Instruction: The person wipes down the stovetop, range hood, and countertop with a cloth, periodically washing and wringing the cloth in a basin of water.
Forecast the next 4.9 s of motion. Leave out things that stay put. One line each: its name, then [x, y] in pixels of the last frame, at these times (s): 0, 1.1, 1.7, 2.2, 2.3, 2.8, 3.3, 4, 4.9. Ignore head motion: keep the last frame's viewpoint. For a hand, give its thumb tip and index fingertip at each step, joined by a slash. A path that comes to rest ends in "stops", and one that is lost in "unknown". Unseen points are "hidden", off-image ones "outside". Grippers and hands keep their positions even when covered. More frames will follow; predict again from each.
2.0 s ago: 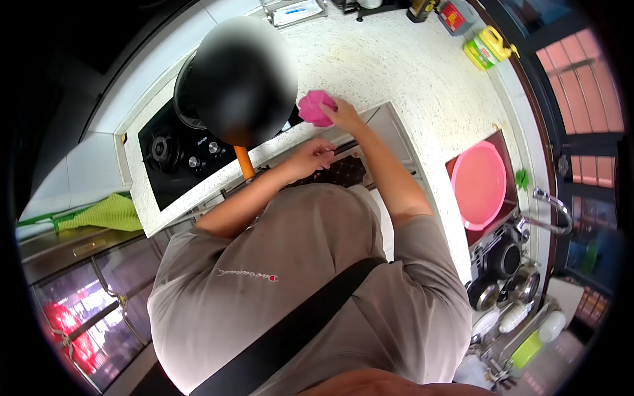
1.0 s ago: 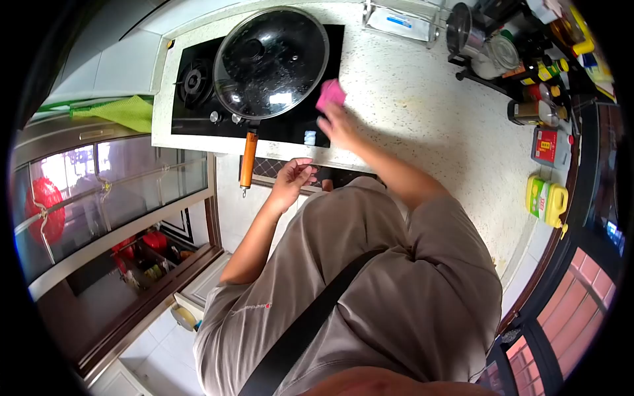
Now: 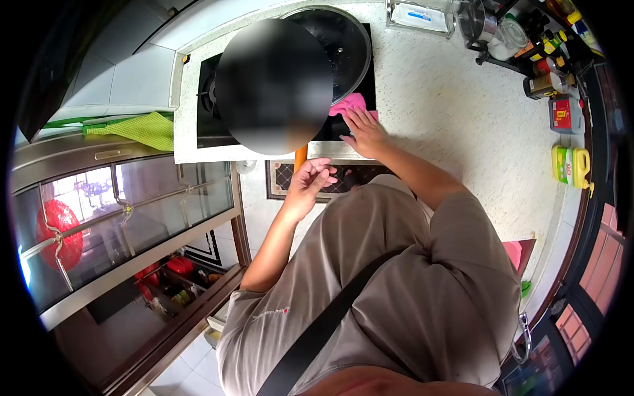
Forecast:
pink cleaning cloth: [351, 107] [282, 112] [353, 117] [377, 54] [371, 41] [357, 38] [327, 23] [314, 31] [283, 58]
black wok with glass lid and orange handle: [317, 59] [317, 59] [313, 63] [305, 64] [305, 68] [282, 95] [227, 133] [218, 142] [212, 163]
left hand: [326, 172]/[329, 161] [268, 182]/[272, 173] [314, 150]/[301, 140] [307, 152]/[303, 151] [305, 156]/[302, 154] [301, 193]/[293, 192] [279, 225]/[272, 224] [276, 224]/[270, 226] [272, 224]/[266, 228]
right hand: [344, 138]/[345, 114] [288, 134]/[283, 118] [359, 142]/[354, 126] [376, 76]/[372, 61] [368, 62]/[364, 48] [360, 61]/[355, 47] [320, 35]/[319, 28] [301, 29]/[310, 36] [284, 61]/[282, 58]

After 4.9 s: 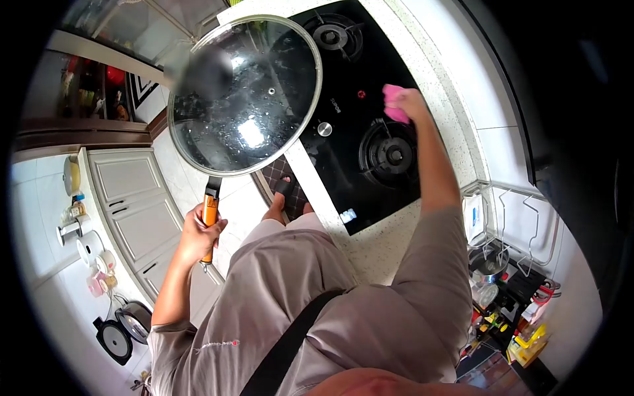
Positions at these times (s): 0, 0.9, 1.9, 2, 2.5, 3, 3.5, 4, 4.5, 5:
pink cleaning cloth: [395, 103] [391, 106] [393, 106] [371, 107] [391, 73] [437, 152] [435, 144] [377, 109] [344, 123] [296, 117]
black wok with glass lid and orange handle: [245, 96] [235, 84] [225, 78] [226, 78] [251, 71] [300, 74] [303, 71] [253, 69] [234, 66] [250, 67]
left hand: [226, 222]/[218, 220] [216, 206]/[210, 202] [208, 204]/[200, 202] [209, 203]/[201, 200] [230, 198]/[223, 195] [246, 197]/[239, 191] [245, 190]/[238, 184] [220, 190]/[212, 185] [199, 191]/[193, 185] [186, 189]/[180, 181]
right hand: [392, 105]/[394, 102] [391, 109]/[396, 105] [397, 113]/[397, 103] [374, 112]/[381, 102] [394, 73]/[402, 68] [437, 156]/[441, 152] [437, 145]/[440, 141] [376, 110]/[377, 104] [339, 122]/[346, 111] [287, 141]/[292, 118]

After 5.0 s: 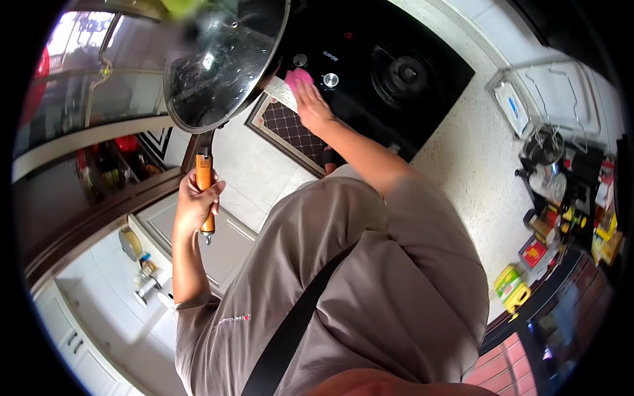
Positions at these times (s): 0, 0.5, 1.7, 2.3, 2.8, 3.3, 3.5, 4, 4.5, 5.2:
pink cleaning cloth: [299, 82] [354, 116] [374, 127] [345, 82] [396, 144] [424, 169] [431, 224] [401, 319] [386, 312] [408, 331]
black wok with glass lid and orange handle: [227, 57] [306, 37] [417, 61] [418, 61] [420, 64] [422, 63] [419, 55] [425, 69] stops
left hand: [223, 185]/[215, 180] [252, 162]/[245, 155] [342, 137]/[341, 131] [345, 133]/[343, 126] [351, 134]/[345, 130] [350, 136]/[336, 129] [349, 121]/[335, 95] [420, 301]/[433, 295] [403, 317]/[411, 312] [421, 330]/[412, 330]
right hand: [303, 107]/[296, 85] [357, 133]/[358, 113] [368, 141]/[376, 123] [335, 105]/[344, 83] [389, 152]/[398, 139] [414, 180]/[423, 169] [428, 228]/[433, 222] [402, 319]/[403, 319] [389, 313]/[390, 310] [409, 340]/[412, 332]

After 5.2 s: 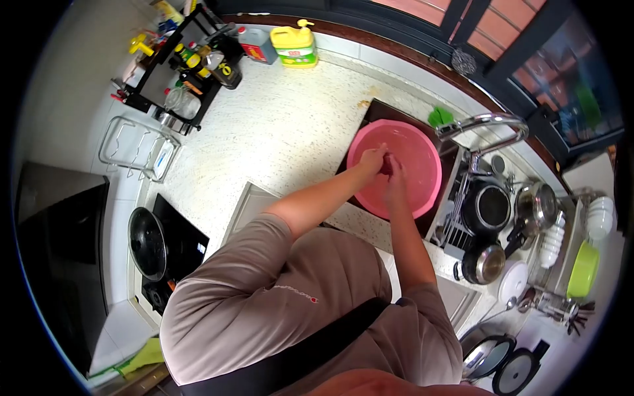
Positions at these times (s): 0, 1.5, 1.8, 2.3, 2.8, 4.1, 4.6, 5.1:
pink cleaning cloth: [386, 163] hidden hidden [324, 160] [224, 181] [194, 191] [230, 130] [183, 172]
left hand: [383, 142]/[390, 154] [385, 164]/[386, 140] [395, 161]/[391, 147] [311, 152]/[311, 158] [210, 196]/[215, 195] [192, 248]/[195, 246] [187, 221]/[191, 220] [185, 233]/[189, 232]
right hand: [396, 157]/[388, 155] [377, 170]/[377, 159] [386, 171]/[385, 162] [329, 165]/[327, 163] [229, 164]/[228, 167] [195, 207]/[184, 197] [223, 144]/[219, 128] [180, 185]/[173, 176]

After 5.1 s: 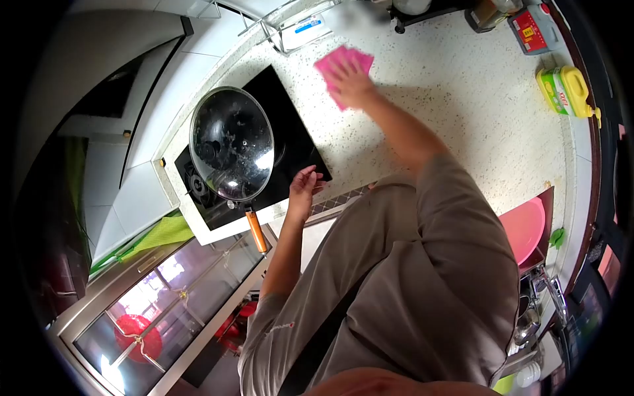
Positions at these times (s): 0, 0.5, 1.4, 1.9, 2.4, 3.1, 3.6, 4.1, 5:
pink cleaning cloth: [344, 71] [343, 90] [348, 154] [484, 161] [453, 132] [444, 72] [461, 45] [500, 85] [478, 95]
left hand: [314, 173]/[315, 167] [314, 180]/[316, 174] [320, 177]/[324, 172] [335, 188]/[336, 180] [323, 184]/[325, 177] [342, 160]/[341, 154] [352, 152]/[349, 148] [344, 156]/[343, 151] [323, 180]/[325, 174]
right hand: [328, 87]/[322, 65] [330, 106]/[325, 84] [336, 178]/[333, 158] [465, 153]/[483, 140] [429, 130]/[441, 112] [417, 72]/[428, 49] [440, 36]/[452, 20] [487, 72]/[505, 68] [463, 81]/[485, 79]

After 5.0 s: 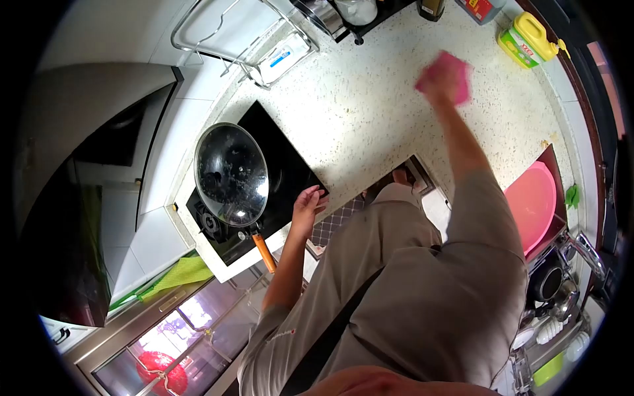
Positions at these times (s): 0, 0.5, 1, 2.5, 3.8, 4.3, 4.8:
pink cleaning cloth: [445, 78] [341, 159] [508, 145] [490, 149] [491, 260] [497, 269] [474, 191]
left hand: [316, 191]/[318, 187] [315, 204]/[318, 199] [334, 202]/[337, 195] [444, 141]/[438, 138] [407, 207]/[408, 198] [417, 199]/[417, 191] [418, 192]/[419, 186]
right hand: [427, 70]/[447, 61] [329, 177]/[317, 160] [497, 133]/[514, 124] [474, 150]/[484, 129] [491, 247]/[506, 244] [502, 258]/[510, 266] [449, 190]/[464, 172]

